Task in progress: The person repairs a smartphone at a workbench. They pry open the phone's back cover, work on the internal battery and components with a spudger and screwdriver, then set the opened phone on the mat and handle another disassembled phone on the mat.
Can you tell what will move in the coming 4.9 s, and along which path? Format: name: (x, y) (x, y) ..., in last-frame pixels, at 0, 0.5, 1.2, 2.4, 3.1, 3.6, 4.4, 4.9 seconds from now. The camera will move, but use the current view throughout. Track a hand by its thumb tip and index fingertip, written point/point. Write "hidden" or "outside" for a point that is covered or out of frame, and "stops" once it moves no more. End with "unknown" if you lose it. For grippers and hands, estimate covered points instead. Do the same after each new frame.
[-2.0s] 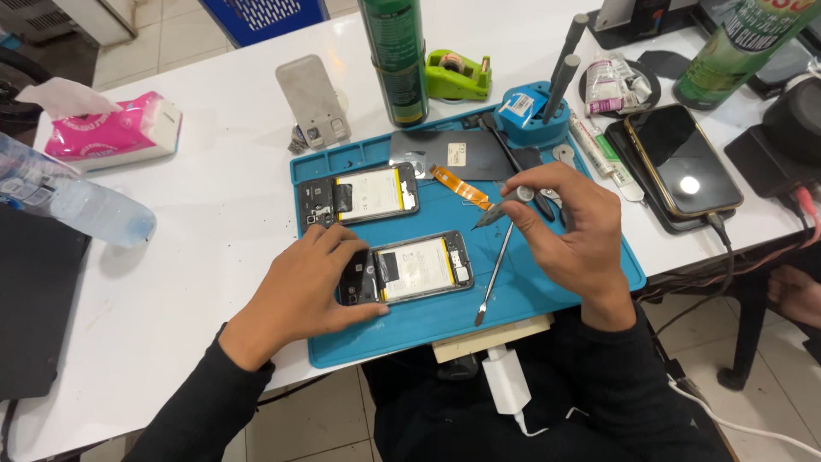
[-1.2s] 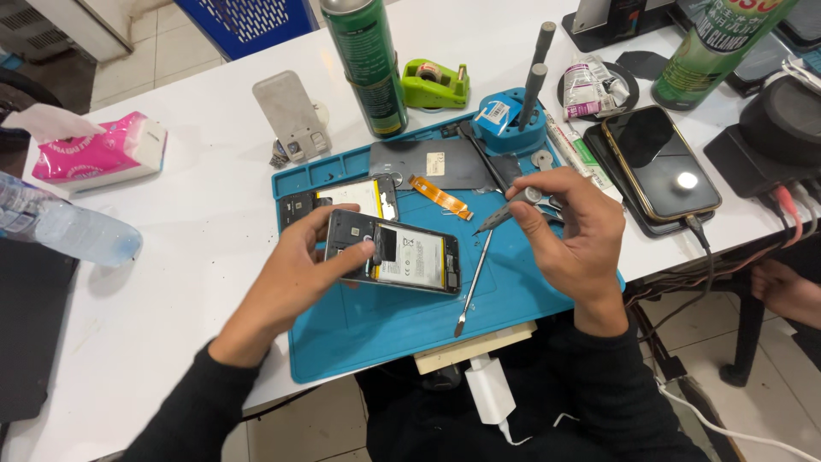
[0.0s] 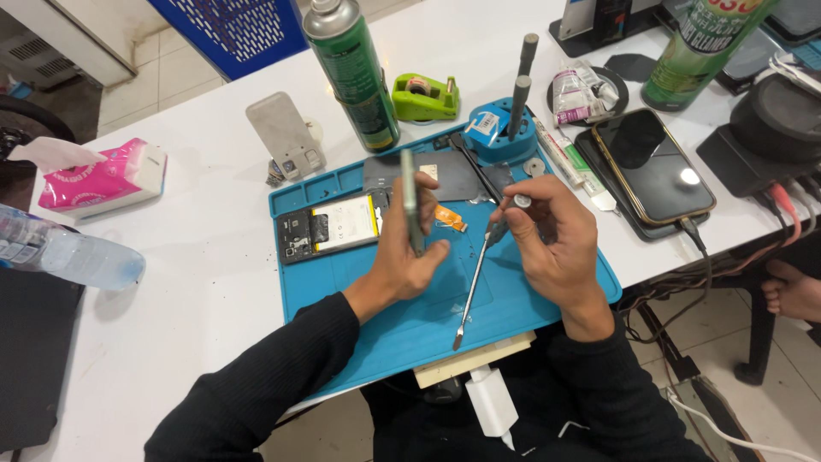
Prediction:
opened black smartphone with white battery: (412, 205) (417, 221) (355, 222) (355, 228) (356, 228) (355, 241) stops
silver precision screwdriver: (500, 225) (496, 226) (488, 258) hidden (466, 240) (488, 210) (529, 173) (541, 193)
thin metal spudger: (472, 290) (472, 290) (472, 290) (443, 320) (442, 266) (435, 260) (422, 247) (419, 246)
left hand: (442, 248)/(434, 188) (447, 266)/(449, 193) (374, 230)/(361, 165) (367, 228)/(377, 175) (369, 227)/(381, 177) (365, 253)/(395, 199) (367, 237)/(399, 204) (356, 231)/(397, 199)
right hand: (505, 210)/(507, 193) (500, 214)/(507, 195) (496, 273)/(469, 251) (456, 303)/(466, 295) (476, 253)/(469, 234) (481, 214)/(484, 206) (536, 185)/(540, 168) (457, 257)/(460, 237)

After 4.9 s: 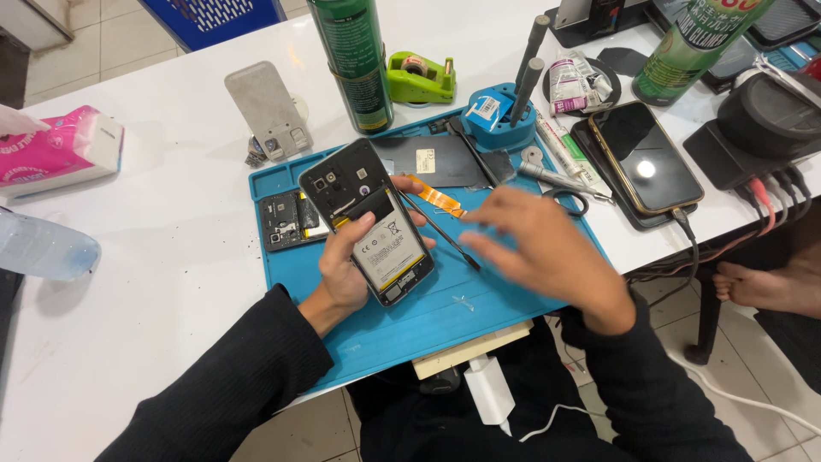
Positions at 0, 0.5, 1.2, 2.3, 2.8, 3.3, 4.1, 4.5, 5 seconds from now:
opened black smartphone with white battery: (367, 222) (373, 219) (380, 215) (388, 208) (383, 206) (384, 203) (386, 205) (382, 207) (385, 213)
thin metal spudger: (439, 230) (513, 229) (532, 230) (545, 238) (531, 243) (528, 239) (516, 216) (475, 248) (418, 293)
left hand: (366, 214)/(406, 182) (366, 204)/(408, 164) (352, 186)/(407, 172) (413, 262)/(417, 177) (426, 267)/(419, 176) (426, 269)/(422, 184) (431, 267)/(436, 211) (433, 269)/(435, 219) (434, 276)/(431, 226)
right hand: (469, 243)/(470, 223) (469, 247)/(460, 243) (470, 245)/(456, 241) (477, 250)/(463, 245) (467, 261)/(457, 250) (466, 257)/(453, 247) (469, 239)/(455, 243) (467, 247)/(455, 253) (436, 273)/(435, 255)

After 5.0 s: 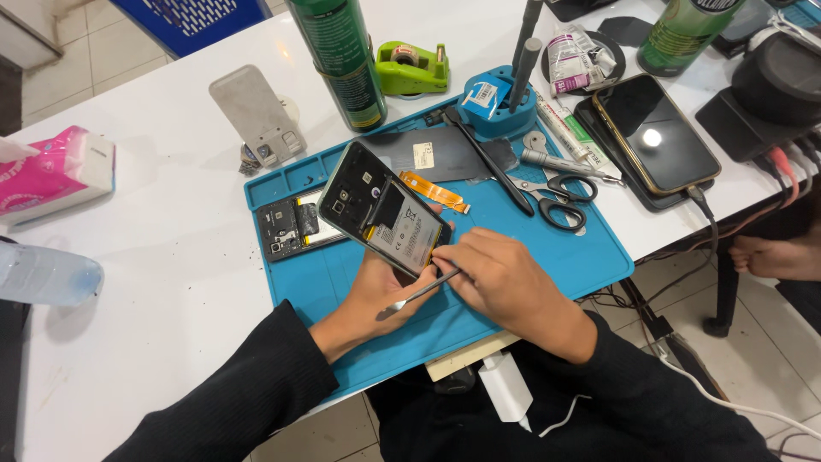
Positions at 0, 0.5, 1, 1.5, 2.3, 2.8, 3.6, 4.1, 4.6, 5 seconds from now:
opened black smartphone with white battery: (385, 212) (392, 214) (389, 210) (392, 212) (372, 199) (370, 203) (374, 202) (394, 211) (388, 208) (379, 203)
thin metal spudger: (423, 293) (431, 304) (439, 275) (463, 249) (480, 226) (533, 215) (533, 225) (511, 220) (514, 213) (529, 196)
left hand: (440, 272)/(432, 221) (444, 276)/(444, 223) (445, 282)/(439, 218) (441, 279)/(441, 218) (425, 253)/(424, 198) (426, 252)/(400, 172) (427, 263)/(416, 191) (434, 273)/(443, 217) (432, 267)/(438, 215) (429, 254)/(424, 197)
right hand: (441, 270)/(439, 252) (445, 277)/(443, 257) (446, 282)/(443, 258) (451, 268)/(452, 250) (486, 238)/(481, 220) (488, 234)/(483, 229) (475, 249)/(463, 242) (468, 253)/(456, 257) (475, 234)/(463, 240) (501, 205)/(484, 222)

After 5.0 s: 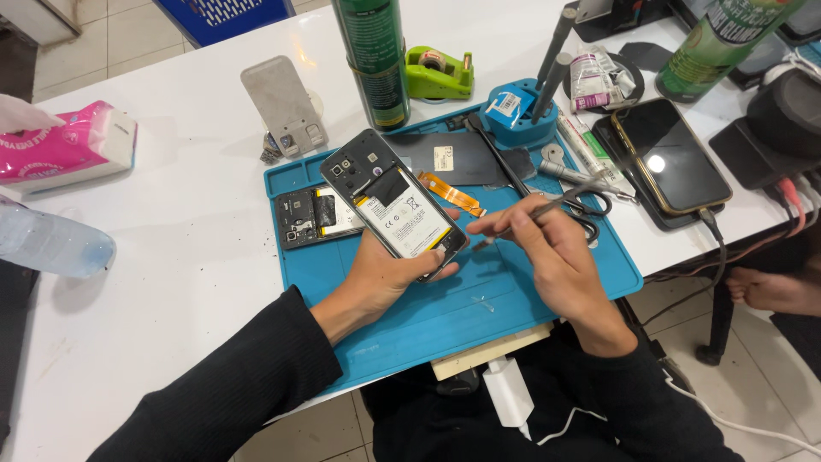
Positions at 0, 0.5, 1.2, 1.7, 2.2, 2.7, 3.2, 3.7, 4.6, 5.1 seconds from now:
opened black smartphone with white battery: (394, 203) (387, 197) (389, 197) (391, 197) (391, 200) (390, 200) (388, 201) (388, 201) (367, 201) (366, 201)
silver precision screwdriver: (577, 178) (577, 178) (577, 178) (577, 178) (577, 178) (577, 178) (577, 178) (577, 178) (566, 173) (606, 166)
thin metal spudger: (545, 207) (522, 214) (496, 223) (536, 209) (547, 227) (546, 237) (544, 227) (597, 200) (619, 126) (636, 222)
left hand: (440, 257)/(438, 200) (435, 245)/(428, 186) (441, 246)/(426, 173) (441, 247)/(429, 174) (438, 249)/(427, 179) (437, 247)/(432, 186) (437, 245)/(428, 185) (437, 252)/(424, 181) (406, 225)/(411, 182) (396, 223)/(409, 185)
right hand: (517, 214)/(498, 229) (469, 260)/(455, 233) (501, 235)/(499, 223) (513, 224)/(497, 223) (478, 235)/(473, 224) (475, 240)/(469, 230) (475, 229)/(468, 223) (540, 204)/(521, 215) (557, 184)/(573, 163) (605, 171)/(631, 166)

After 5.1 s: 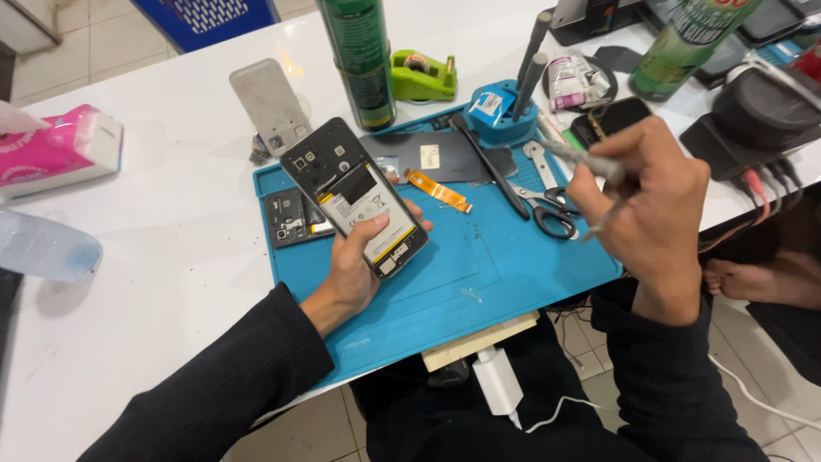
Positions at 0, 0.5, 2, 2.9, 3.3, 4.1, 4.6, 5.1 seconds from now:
silver precision screwdriver: (584, 159) (479, 233) (471, 239) (474, 242) (546, 178) stops
thin metal spudger: (613, 212) (541, 275) (497, 288) (501, 290) (557, 227) (547, 218) (521, 238) (522, 241)
left hand: (384, 220)/(396, 183) (384, 222)/(387, 179) (400, 249)/(392, 181) (402, 250)/(398, 185) (407, 248)/(403, 184) (412, 245)/(401, 182) stops
right hand: (583, 164)/(607, 158) (489, 245)/(498, 234) (461, 246)/(466, 232) (466, 259)/(469, 212) (551, 188)/(551, 166) (497, 221)/(471, 230) (459, 241)/(448, 232) (467, 239)/(453, 228)

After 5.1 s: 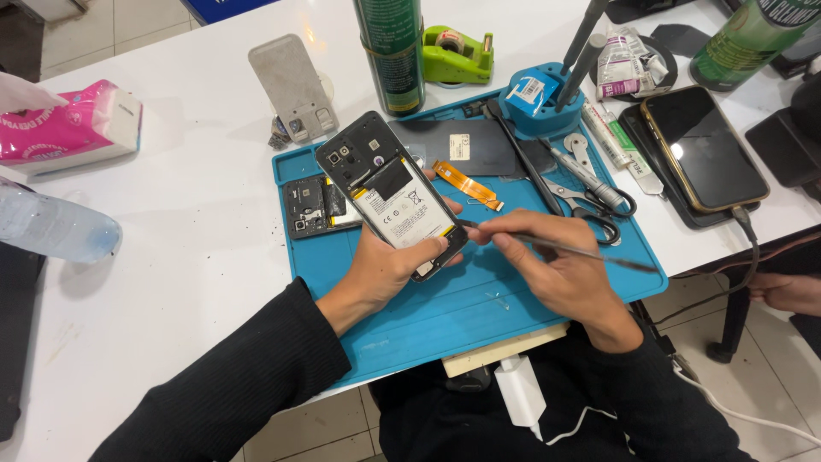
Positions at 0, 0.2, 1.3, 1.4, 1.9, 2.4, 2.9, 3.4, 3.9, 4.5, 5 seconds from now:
thin metal spudger: (558, 246) (562, 254) (548, 260) (549, 252) (543, 253) (518, 267) (543, 247) (546, 256) (523, 280) (551, 250) (640, 196)
right hand: (496, 240)/(481, 227) (498, 249)/(487, 227) (485, 249)/(472, 231) (489, 246)/(476, 230) (490, 247)/(475, 228) (478, 255)/(467, 231) (483, 237)/(470, 221) (485, 244)/(470, 226) (473, 255)/(460, 230) (486, 249)/(471, 231) (601, 189)/(580, 186)

